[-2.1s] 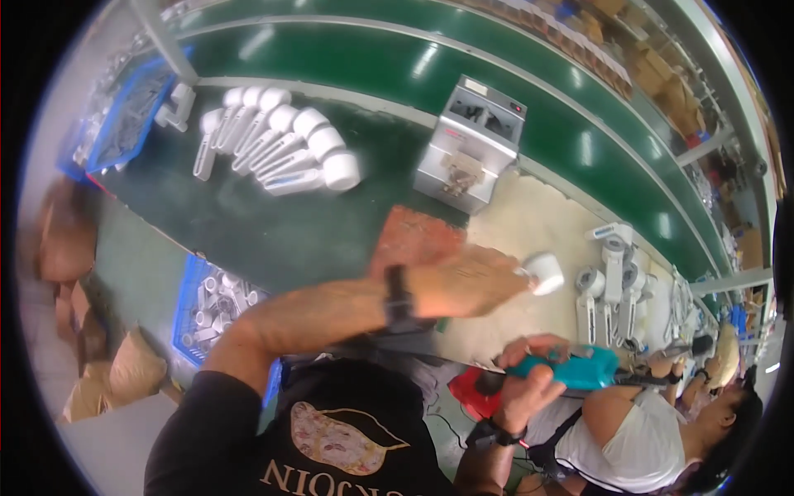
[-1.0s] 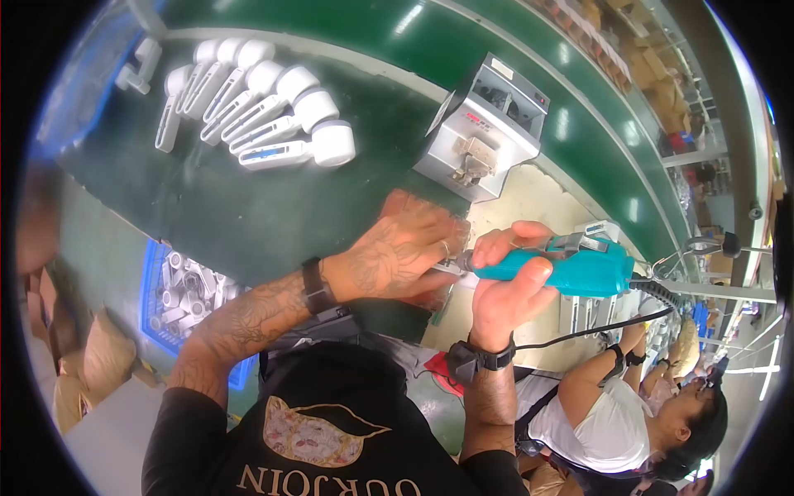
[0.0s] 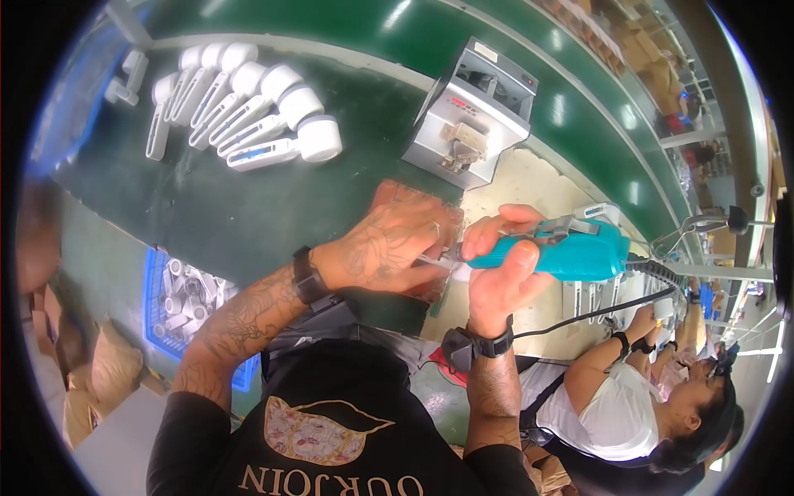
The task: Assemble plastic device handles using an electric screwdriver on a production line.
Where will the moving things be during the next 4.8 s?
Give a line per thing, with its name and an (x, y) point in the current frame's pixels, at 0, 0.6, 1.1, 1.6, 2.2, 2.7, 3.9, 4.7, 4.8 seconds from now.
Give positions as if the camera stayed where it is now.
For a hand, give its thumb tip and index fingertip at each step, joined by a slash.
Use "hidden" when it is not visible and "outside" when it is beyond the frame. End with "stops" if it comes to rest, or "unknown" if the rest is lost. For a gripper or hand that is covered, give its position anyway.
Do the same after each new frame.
teal electric screwdriver: (556, 252) (577, 250) (547, 123) (567, 212) (551, 217) (561, 187) (559, 253) (561, 287) (567, 304)
white plastic handheld device: (444, 262) (452, 255) (438, 240) (455, 245) (450, 243) (454, 244) (449, 243) (449, 276) (450, 283)
left hand: (443, 272)/(431, 248) (446, 263)/(454, 234) (438, 255)/(448, 227) (440, 253)/(451, 223) (441, 253)/(444, 221) (441, 253)/(437, 222) (438, 251)/(431, 228) (416, 281)/(437, 268) (410, 282)/(430, 269)
right hand: (529, 253)/(505, 208) (558, 247)/(522, 195) (525, 108)/(503, 105) (540, 192)/(518, 175) (524, 204)/(506, 196) (531, 169)/(513, 159) (537, 246)/(518, 217) (554, 288)/(517, 252) (565, 304)/(526, 264)

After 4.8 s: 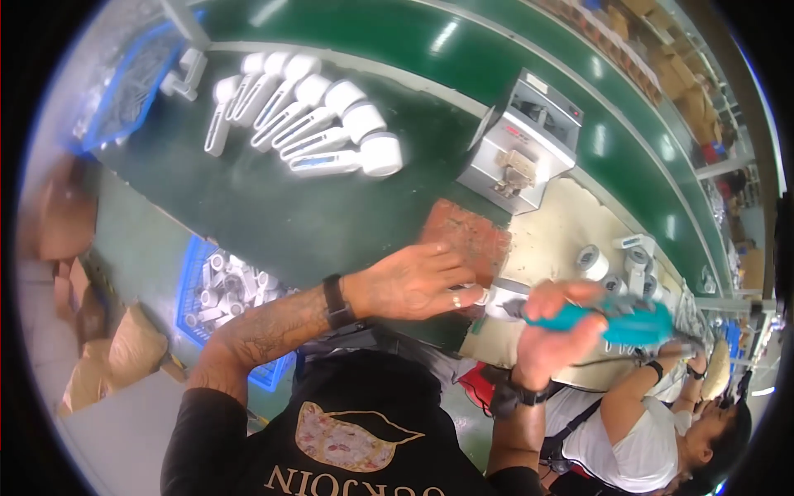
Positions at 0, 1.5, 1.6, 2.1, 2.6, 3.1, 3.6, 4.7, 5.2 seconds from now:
teal electric screwdriver: (602, 320) (609, 399) (609, 399) (603, 357) (628, 185) (586, 150) (597, 230) (607, 204) (587, 174)
white plastic handheld device: (491, 299) (355, 144) stops
white plastic handheld device: (591, 267) (594, 280) (593, 278) (539, 279) (509, 264) (487, 251) (498, 255) (500, 258) (489, 255)
left hand: (454, 296)/(474, 284) (589, 289)/(570, 270) (585, 281)/(566, 267) (504, 270)/(504, 252) (492, 272)/(502, 251) (485, 269)/(502, 241) stops
right hand: (600, 319)/(566, 281) (594, 410)/(582, 364) (593, 409)/(580, 364) (587, 366)/(567, 325) (611, 167)/(583, 151) (564, 136)/(543, 135) (575, 218)/(555, 202) (586, 181)/(565, 169) (556, 146)/(539, 145)

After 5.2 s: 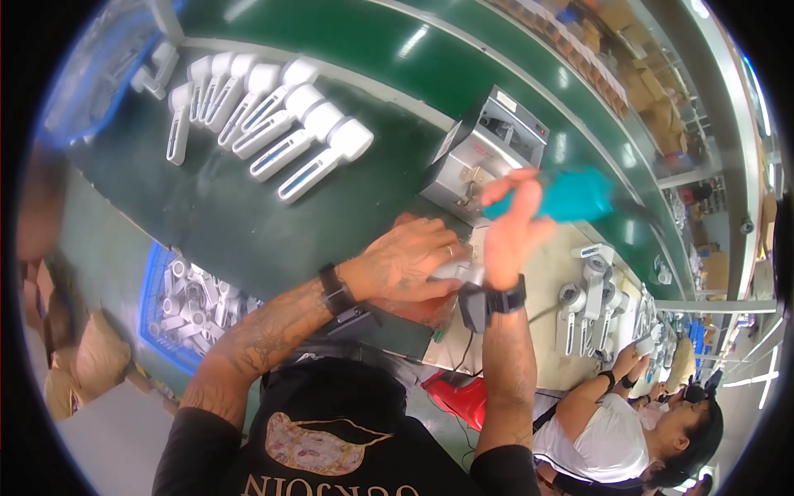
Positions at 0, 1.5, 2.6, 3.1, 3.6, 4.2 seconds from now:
teal electric screwdriver: (556, 198) (548, 279) (535, 361) (555, 416) (565, 409) (541, 341)
white plastic handheld device: (457, 272) (458, 274) (351, 169) (338, 181) stops
white plastic handheld device: (603, 292) (603, 292) (603, 292) (596, 291) (595, 287) (512, 289)
left hand: (452, 284)/(462, 257) (446, 274)/(466, 257) (384, 200)/(391, 177) (596, 294)/(588, 278) (600, 281)/(590, 265) (483, 292)/(490, 265)
right hand: (529, 171)/(511, 168) (528, 269)/(511, 255) (509, 368)/(497, 332) (540, 430)/(523, 387) (557, 424)/(537, 383) (517, 343)/(510, 317)

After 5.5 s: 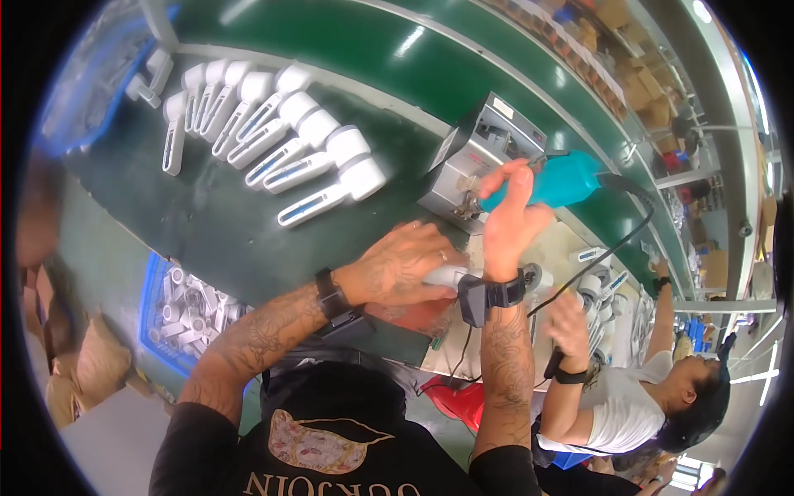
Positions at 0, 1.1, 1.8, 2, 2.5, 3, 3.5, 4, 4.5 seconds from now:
teal electric screwdriver: (547, 182) (545, 257) (548, 187) (543, 200) (553, 287) (541, 282) (567, 357) (552, 356) (560, 398)
white plastic handheld device: (448, 277) (456, 279) (447, 279) (448, 279) (453, 279) (451, 280) (431, 286) (363, 205) (343, 196)
left hand: (446, 293)/(454, 266) (448, 291)/(455, 262) (448, 293)/(456, 266) (446, 289)/(456, 266) (441, 282)/(457, 262) (441, 283)/(456, 263) (400, 299)/(418, 281) (375, 222)/(390, 182) (512, 284)/(497, 271)
right hand: (523, 166)/(508, 164) (521, 244)/(505, 246) (527, 169)/(508, 170) (527, 186)/(505, 186) (539, 279)/(515, 259) (518, 277)/(500, 270) (586, 367)/(547, 327) (555, 374)/(520, 334) (545, 414)/(527, 369)

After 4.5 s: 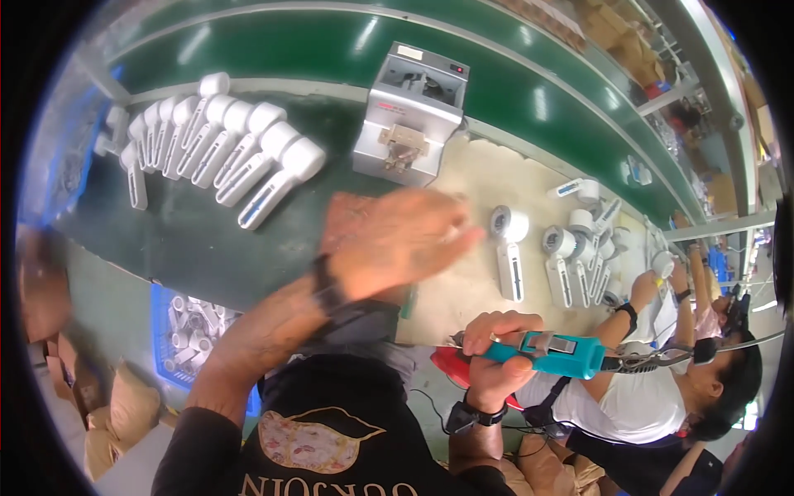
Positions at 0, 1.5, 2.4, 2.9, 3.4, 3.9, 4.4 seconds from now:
teal electric screwdriver: (546, 353) (499, 239) (498, 240) (517, 222) (461, 101) (503, 179) (485, 197)
white plastic handheld device: (509, 250) (408, 258) (406, 262) (413, 253) (394, 242) (414, 243) (403, 245)
left hand: (467, 229)/(448, 219) (402, 268)/(402, 239) (402, 270)/(387, 249) (404, 258)/(403, 235) (398, 256)/(402, 224) stops
right hand: (523, 376)/(501, 323) (488, 244)/(457, 205) (479, 248)/(453, 205) (501, 219)/(460, 182) (430, 88)/(417, 96) (471, 163)/(450, 161) (453, 187)/(441, 187)

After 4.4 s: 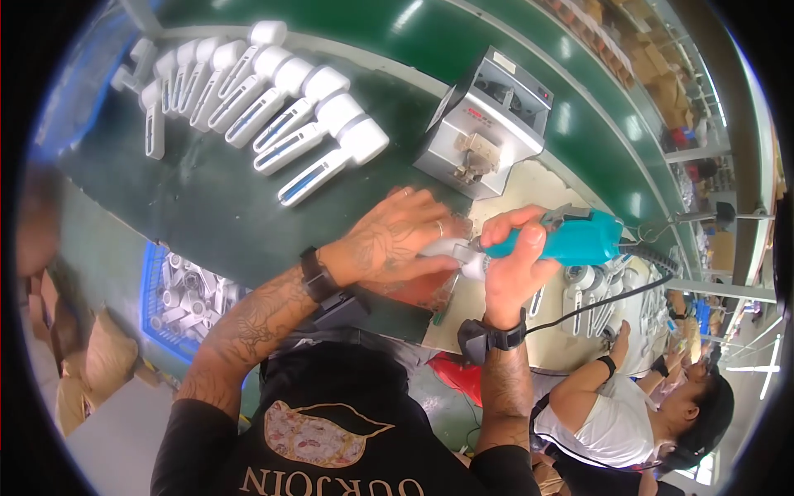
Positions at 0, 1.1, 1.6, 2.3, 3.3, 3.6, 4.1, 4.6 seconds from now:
teal electric screwdriver: (558, 238) (566, 177) (568, 271) (551, 263) (549, 369) (551, 365) (545, 357) (543, 334)
white plastic handheld device: (300, 108) (300, 108) (300, 108) (300, 108) (300, 108) (300, 108) (300, 104) (150, 194)
white plastic handheld device: (308, 134) (308, 134) (308, 134) (308, 134) (308, 134) (308, 134) (315, 127) (160, 258)
white plastic handheld device: (333, 161) (333, 161) (333, 161) (333, 161) (333, 161) (349, 149) (346, 148) (212, 246)
white plastic handheld device: (455, 255) (454, 250) (454, 253) (451, 246) (369, 183) (355, 178) (356, 177) (255, 270)
left hand: (449, 263)/(459, 232) (440, 250)/(453, 228) (440, 256)/(458, 230) (442, 252)/(459, 225) (363, 201)/(344, 144) (340, 196)/(325, 141) (341, 198)/(323, 149) (246, 296)/(212, 253)
right hand: (537, 223)/(514, 213) (531, 145)/(508, 148) (547, 258)/(525, 230) (526, 254)/(508, 240) (545, 387)/(516, 335) (541, 384)/(515, 333) (536, 378)/(509, 326) (553, 344)/(518, 303)

